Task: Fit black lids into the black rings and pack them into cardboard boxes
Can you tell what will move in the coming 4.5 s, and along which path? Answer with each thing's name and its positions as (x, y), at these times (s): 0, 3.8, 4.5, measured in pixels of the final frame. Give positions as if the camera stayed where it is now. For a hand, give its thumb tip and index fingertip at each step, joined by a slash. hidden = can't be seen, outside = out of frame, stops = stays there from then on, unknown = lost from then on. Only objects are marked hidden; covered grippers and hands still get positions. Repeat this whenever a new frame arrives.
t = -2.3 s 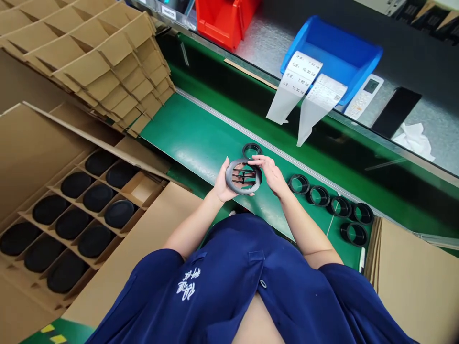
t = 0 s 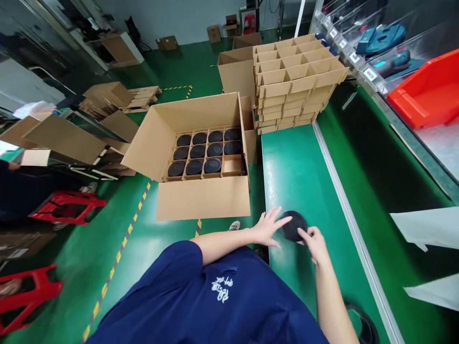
flat cardboard sheet: hidden (196, 209) (187, 139)
left hand: (281, 249)/(287, 224) (170, 208)/(187, 206) (126, 184)/(143, 181)

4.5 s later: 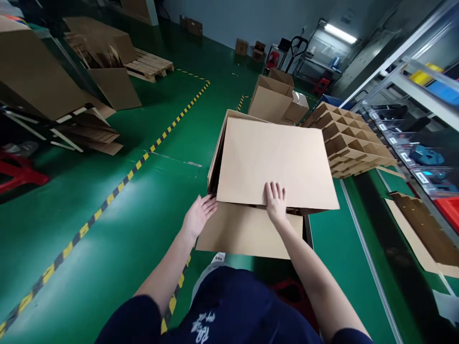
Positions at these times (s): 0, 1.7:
flat cardboard sheet: (276, 164) (267, 178)
large cardboard box: (255, 205) (284, 185)
left hand: (201, 196)/(212, 194) (242, 176)/(236, 168)
right hand: (272, 197)/(267, 185) (335, 184)/(322, 178)

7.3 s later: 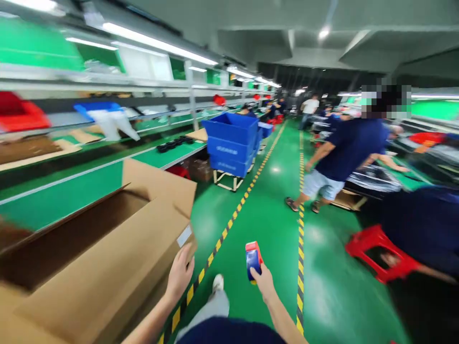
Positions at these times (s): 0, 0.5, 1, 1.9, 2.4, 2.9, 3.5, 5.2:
large cardboard box: (93, 253) (92, 258) (117, 239) (125, 245) (132, 238) (124, 235) (79, 231) (113, 230)
red and blue tape dispenser: (253, 261) (244, 208) (199, 168) (125, 172) (117, 174) stops
left hand: (197, 258)/(195, 248) (179, 217)/(167, 219) (173, 221)/(157, 226) (148, 235)/(147, 256) (152, 236)/(153, 250) (153, 235)/(151, 247) (148, 215)/(141, 228) (154, 256)/(156, 271)
right hand: (251, 268)/(252, 269) (243, 210)/(247, 215) (202, 172)/(205, 172) (131, 177)/(131, 176) (81, 187)/(59, 189) (135, 233)/(127, 247) (130, 233)/(137, 238) (28, 240)/(8, 255)

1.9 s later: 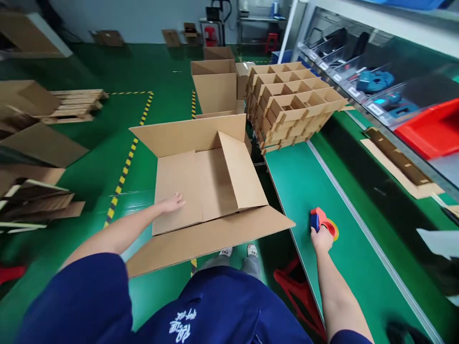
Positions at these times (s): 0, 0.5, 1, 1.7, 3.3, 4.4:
large cardboard box: (204, 191) (213, 198) (216, 193) (219, 169) (199, 185) (195, 195)
red and blue tape dispenser: (323, 224) (318, 214) stops
left hand: (186, 206)/(180, 200) (188, 209)/(184, 205) (188, 210)/(188, 205) (173, 211)/(168, 201) (151, 201)/(147, 198) (153, 193)/(157, 201)
right hand: (313, 228)/(319, 229) (286, 177)/(289, 164) (206, 200)/(198, 192) (207, 197)/(201, 200) (220, 148)/(221, 144) (154, 177)/(164, 180)

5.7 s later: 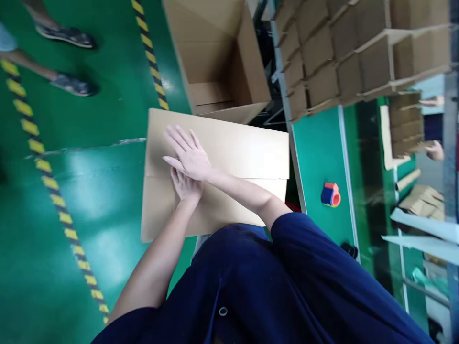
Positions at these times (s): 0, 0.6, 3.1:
large cardboard box: (215, 177) (217, 169) (216, 190)
red and blue tape dispenser: (331, 195) (331, 195) (187, 153)
left hand: (199, 174)/(191, 161) (219, 160)/(201, 146) (233, 176)/(233, 165)
right hand: (167, 156)/(169, 134) (265, 163)/(264, 154) (176, 179)/(188, 164)

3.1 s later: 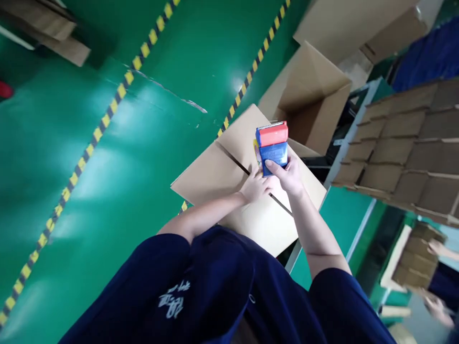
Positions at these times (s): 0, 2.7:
large cardboard box: (247, 186) (251, 176)
red and blue tape dispenser: (272, 147) (246, 174)
left hand: (271, 186)/(274, 178) (216, 145)/(212, 143)
right hand: (267, 160)/(268, 155) (239, 170)/(250, 177)

